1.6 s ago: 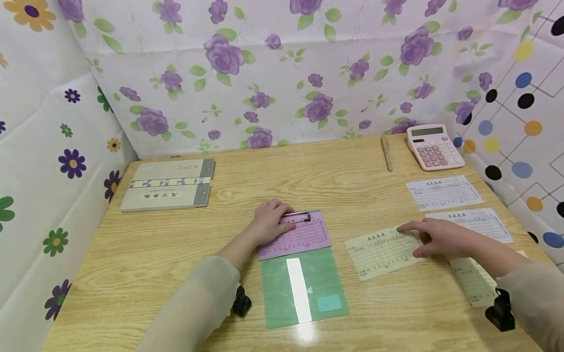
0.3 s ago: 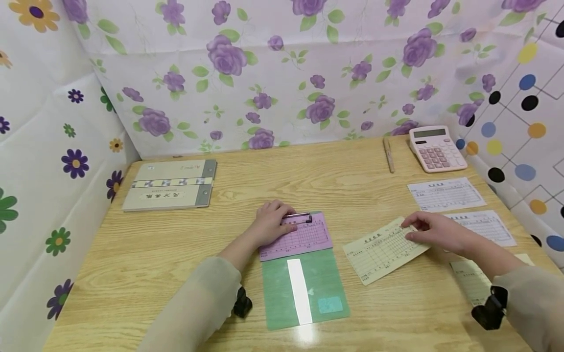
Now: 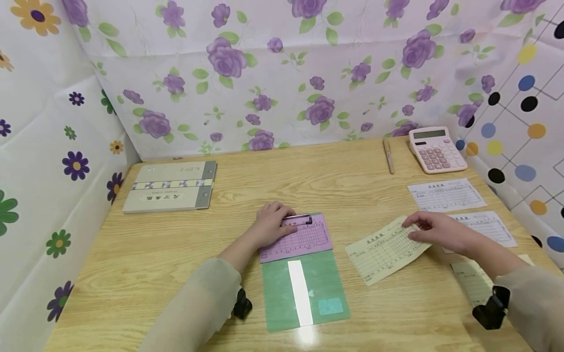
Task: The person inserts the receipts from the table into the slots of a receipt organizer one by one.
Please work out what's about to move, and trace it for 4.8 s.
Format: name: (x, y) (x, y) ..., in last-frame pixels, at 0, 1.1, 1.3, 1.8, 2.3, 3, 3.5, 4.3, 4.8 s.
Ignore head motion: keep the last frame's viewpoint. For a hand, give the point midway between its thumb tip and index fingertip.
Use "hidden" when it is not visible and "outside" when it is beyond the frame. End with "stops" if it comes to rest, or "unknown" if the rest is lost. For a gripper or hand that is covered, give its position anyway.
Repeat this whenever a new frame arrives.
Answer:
yellow paper receipt: (388, 250) (341, 248) (323, 249) (302, 257) (299, 259) (297, 254) (295, 251) (294, 240) (293, 241)
right hand: (398, 229) (352, 222) (334, 225) (314, 233) (309, 236) (309, 239) (308, 236) (306, 225) (305, 225)

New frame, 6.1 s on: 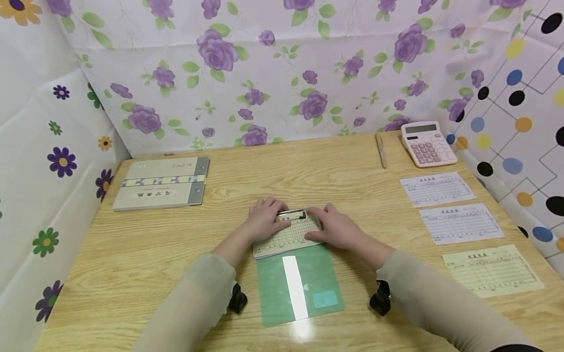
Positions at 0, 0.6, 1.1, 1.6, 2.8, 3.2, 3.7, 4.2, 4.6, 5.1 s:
white paper receipt: (437, 189) (437, 189) (437, 189) (437, 189) (432, 190) (425, 190) (411, 191) (395, 194) (388, 201) (372, 199)
right hand: (302, 223) (328, 214) (375, 194) (428, 183) (441, 189) (432, 188) (415, 187) (405, 189) (396, 193) (382, 188)

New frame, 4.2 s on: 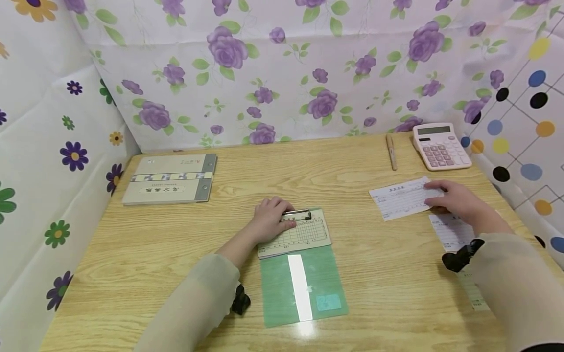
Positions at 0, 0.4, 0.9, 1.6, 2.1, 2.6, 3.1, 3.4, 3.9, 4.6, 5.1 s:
white paper receipt: (405, 198) (398, 205) (381, 202) (364, 206) (345, 229) (329, 238) (316, 249) (314, 250) (306, 254) (300, 252) (295, 245)
translucent green clipboard: (301, 267) (301, 267) (301, 267) (301, 267) (301, 267) (301, 267) (301, 267) (301, 267) (301, 267) (304, 283) (304, 272)
right hand: (416, 193) (406, 196) (392, 191) (375, 192) (355, 210) (341, 220) (327, 224) (324, 226) (316, 229) (312, 232) (310, 227)

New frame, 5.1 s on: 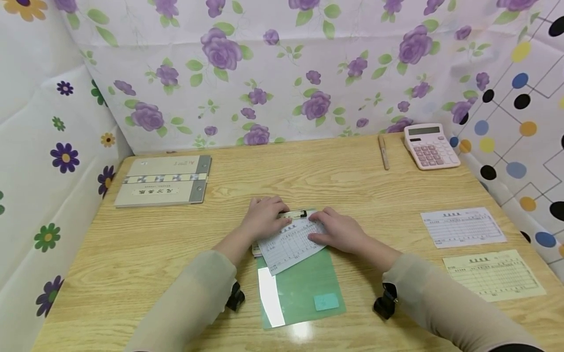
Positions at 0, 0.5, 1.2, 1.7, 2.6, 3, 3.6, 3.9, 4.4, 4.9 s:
right hand: (305, 227) (304, 227) (301, 219) (302, 221) (317, 221) (347, 210) (392, 207) (411, 210) (450, 216) (467, 223)

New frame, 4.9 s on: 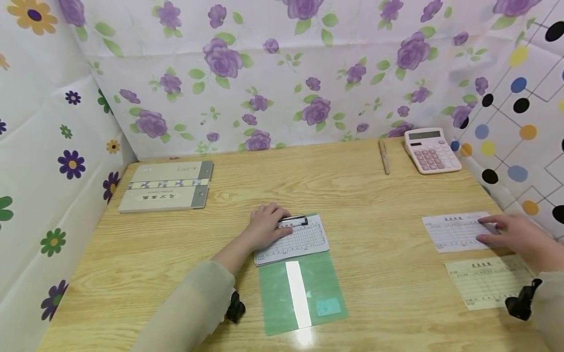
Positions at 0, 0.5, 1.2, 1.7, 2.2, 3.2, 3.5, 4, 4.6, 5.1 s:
white paper receipt: (462, 231) (461, 231) (451, 226) (444, 226) (433, 220) (401, 210) (389, 207) (366, 213) (337, 236) (326, 244)
right hand: (469, 226) (472, 230) (460, 226) (457, 224) (445, 217) (416, 202) (404, 198) (380, 201) (350, 217) (336, 223)

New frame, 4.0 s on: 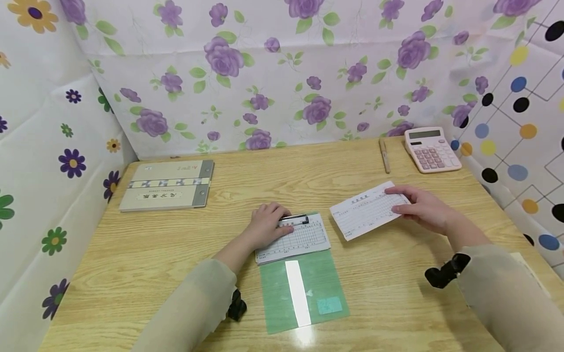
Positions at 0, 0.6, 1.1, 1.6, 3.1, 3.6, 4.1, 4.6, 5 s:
white paper receipt: (370, 210) (343, 233) (331, 242) (314, 254) (297, 251) (292, 248) (291, 241) stops
right hand: (381, 200) (351, 215) (337, 222) (321, 229) (308, 232) (306, 230) (305, 225) stops

